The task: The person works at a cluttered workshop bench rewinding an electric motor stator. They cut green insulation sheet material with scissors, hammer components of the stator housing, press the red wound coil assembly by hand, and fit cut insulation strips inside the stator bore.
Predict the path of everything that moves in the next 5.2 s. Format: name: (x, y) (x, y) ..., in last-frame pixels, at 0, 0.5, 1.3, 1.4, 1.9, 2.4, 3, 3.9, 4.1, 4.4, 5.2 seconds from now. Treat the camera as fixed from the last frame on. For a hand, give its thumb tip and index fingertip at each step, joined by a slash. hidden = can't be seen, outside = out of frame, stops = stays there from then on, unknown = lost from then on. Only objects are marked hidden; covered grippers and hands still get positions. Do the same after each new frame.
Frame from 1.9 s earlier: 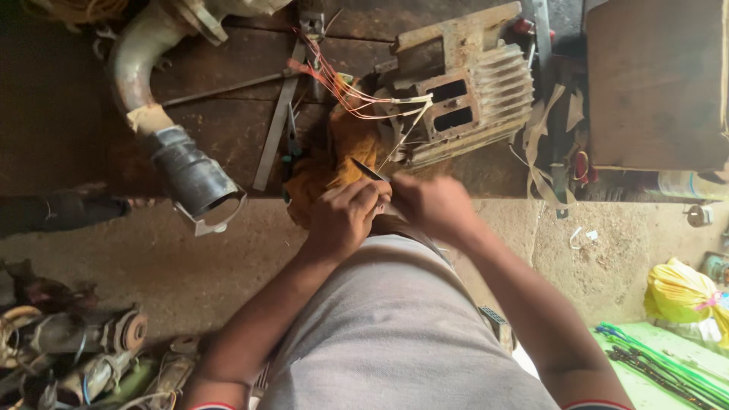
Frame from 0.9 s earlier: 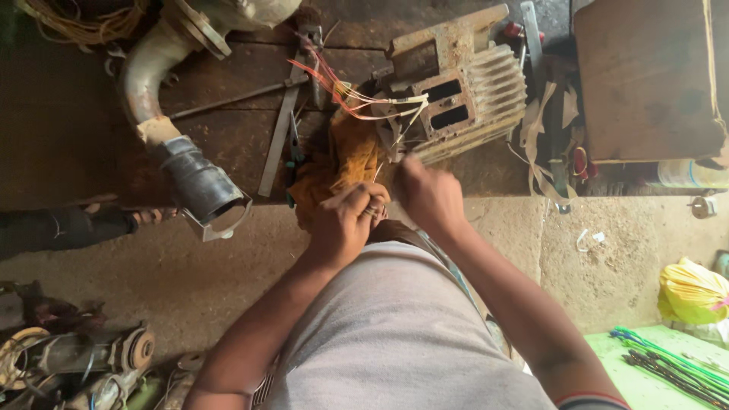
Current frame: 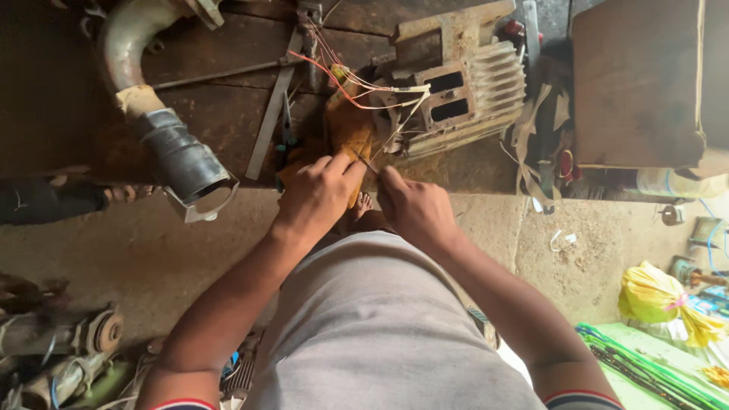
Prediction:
small dark knife: (368, 164) (381, 150) (401, 127) (400, 128) (396, 136) (391, 143) (405, 127) (396, 150) (394, 155) (410, 170) hidden
left hand: (351, 181)/(356, 172) (368, 188)/(360, 180) (349, 175)/(366, 160) (349, 168)/(362, 157) (358, 176)/(362, 173) (351, 168)/(359, 165) (351, 168)/(367, 156) (381, 168)/(379, 171) (391, 174)/(392, 177) (393, 181)/(393, 169) (446, 167)/(428, 165)
right hand: (387, 176)/(395, 170) (388, 181)/(397, 172) (396, 162)/(407, 160) (389, 165)/(400, 160) (384, 183)/(402, 167) (398, 164)/(405, 153) (392, 163)/(401, 158) (422, 162)/(426, 145) (424, 171)/(424, 158) (419, 188)/(423, 179) (495, 142)/(473, 162)

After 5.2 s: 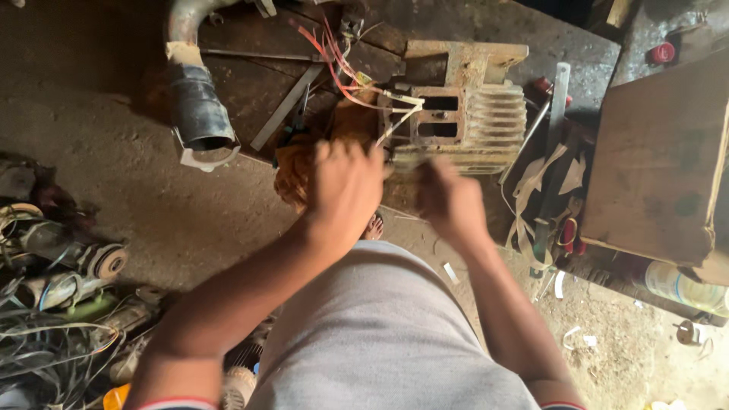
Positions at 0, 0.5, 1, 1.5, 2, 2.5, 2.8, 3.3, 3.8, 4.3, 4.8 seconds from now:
finned motor stator housing with lead wires: (456, 113) (456, 113) (456, 113) (456, 113) (450, 117) (446, 102) (443, 111) (447, 110) (485, 49) outside outside
left hand: (380, 167)/(364, 160) (360, 170)/(372, 169) (348, 195)/(341, 195) (295, 127)/(294, 128) (450, 8)/(457, 14) (407, 45)/(406, 18) (424, 76)/(406, 76) (453, 74)/(432, 83) outside outside outside
right hand: (437, 159)/(416, 175) (407, 181)/(415, 178) (377, 175)/(383, 168) (521, 179)/(530, 173) (492, 116)/(532, 112) (490, 96)/(508, 65) (474, 126)/(498, 93) (520, 85)/(511, 59) outside outside outside

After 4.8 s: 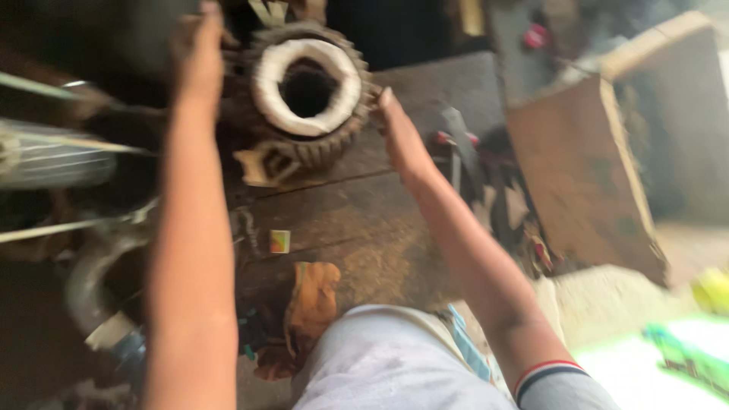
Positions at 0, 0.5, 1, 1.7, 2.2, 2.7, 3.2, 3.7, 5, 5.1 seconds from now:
orange cloth rag: (308, 307) (308, 307) (314, 322) (242, 333) (310, 360) stops
cardboard box of scraps: (621, 159) (621, 159) (621, 159) (633, 159) (599, 158) (236, 281) (261, 318) (282, 309) stops
long steel ruler: (465, 148) (465, 148) (465, 148) (465, 148) (465, 148) (465, 148) (465, 148) (465, 148) (607, 161) (595, 162)
shiny metal rod: (456, 171) (456, 171) (456, 171) (456, 171) (456, 171) (456, 171) (456, 171) (459, 188) (557, 183) (548, 190)
strips of off-white cloth tape: (491, 230) (491, 230) (491, 230) (491, 230) (491, 230) (491, 230) (491, 230) (515, 208) (593, 197) (596, 196)
left hand: outside/(225, 28) (275, 224)/(259, 208) (321, 306)/(319, 279) (352, 274)/(330, 258) (508, 322)/(504, 298) (321, 376)/(291, 361) (390, 390)/(375, 355) (505, 211)/(483, 173) (591, 236)/(583, 206) (530, 268)/(524, 259)
right hand: (384, 83)/(362, 81) (510, 299)/(545, 278) (539, 302)/(587, 287) (619, 243)/(650, 231) (692, 285)/(703, 274) (383, 365)/(370, 346) outside/(347, 397) (511, 275)/(528, 241) (567, 248)/(581, 210) (569, 251)/(585, 213)

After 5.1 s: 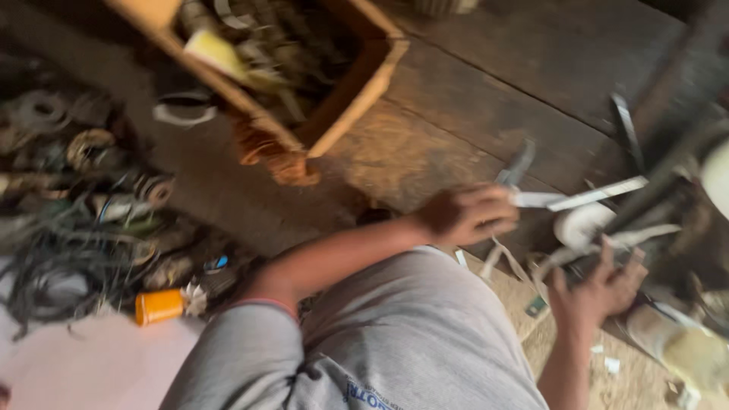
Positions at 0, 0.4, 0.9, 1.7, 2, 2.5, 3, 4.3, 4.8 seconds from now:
orange cloth rag: (273, 154) (273, 154) (273, 154) (478, 233) (426, 159) (407, 133) (399, 144) (403, 151) (403, 151)
cardboard box of scraps: (273, 63) (273, 63) (187, 55) (200, 27) (215, 34) (222, 33) (259, 59) stops
long steel ruler: (666, 171) (618, 207) stops
strips of off-white cloth tape: (632, 237) (567, 252) (567, 252) (567, 252) (567, 252) (567, 252) (567, 252) hidden hidden
left hand: (504, 227)/(506, 214) (271, 132)/(247, 100) (61, 66)/(22, 19) (152, 67)/(149, 61) (178, 69)/(187, 70) (326, 159)/(328, 147) (388, 179)/(404, 147) (423, 155)/(422, 140) (422, 150)/(417, 139)
right hand: (555, 268)/(605, 240) (430, 182)/(450, 143) (293, 183)/(285, 141) (491, 227)/(519, 167) (380, 199)/(393, 161) (434, 176)/(457, 164) (434, 192)/(447, 163) (723, 53)/outside unknown

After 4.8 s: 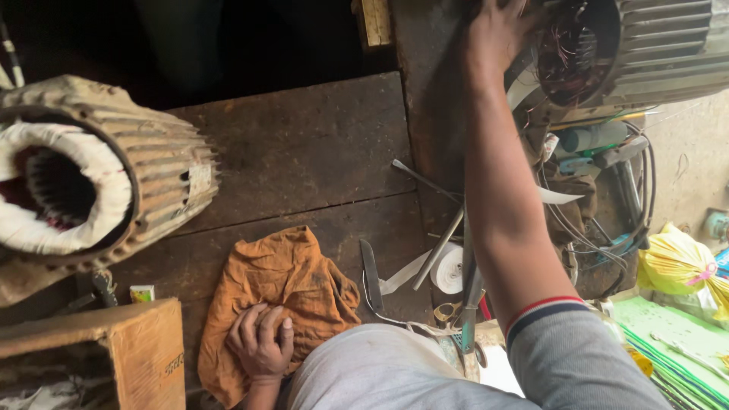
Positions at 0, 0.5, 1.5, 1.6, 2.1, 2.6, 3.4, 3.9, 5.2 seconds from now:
orange cloth rag: (279, 305) (279, 305) (279, 305) (279, 305) (279, 305) (279, 305) (279, 305) (279, 305) (268, 325)
left hand: (287, 316)/(278, 305) (285, 320)/(277, 310) (284, 326)/(274, 315) (284, 327)/(275, 316) (294, 308)/(285, 296) (282, 354)/(273, 342) (281, 385)/(273, 376) (298, 390)/(290, 383) (252, 365)/(225, 332)

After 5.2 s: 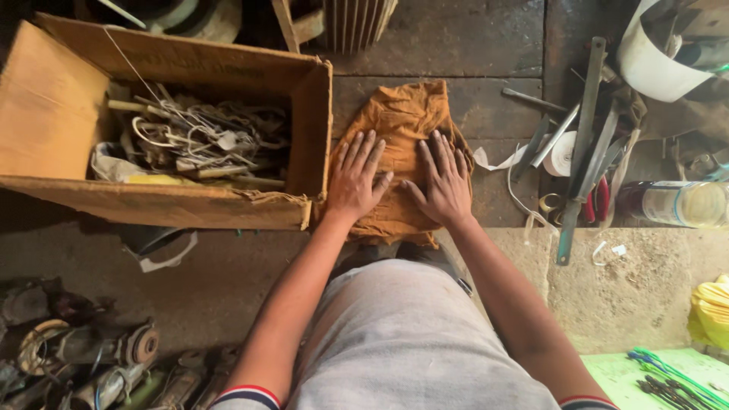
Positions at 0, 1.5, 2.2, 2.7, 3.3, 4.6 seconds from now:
long steel ruler: (582, 148) (582, 148) (582, 148) (614, 165) (652, 149) (652, 149)
curved white insulation sheet: (655, 66) (655, 66) (693, 68) (683, 56) (710, 62) outside
left hand: (400, 165)/(387, 124) (398, 167)/(390, 138) stops
right hand: (397, 177)/(420, 127) (457, 151)/(457, 125) (595, 37)/outside (617, 50)/(653, 42) (613, 37)/(650, 26) (471, 183)/(480, 159)

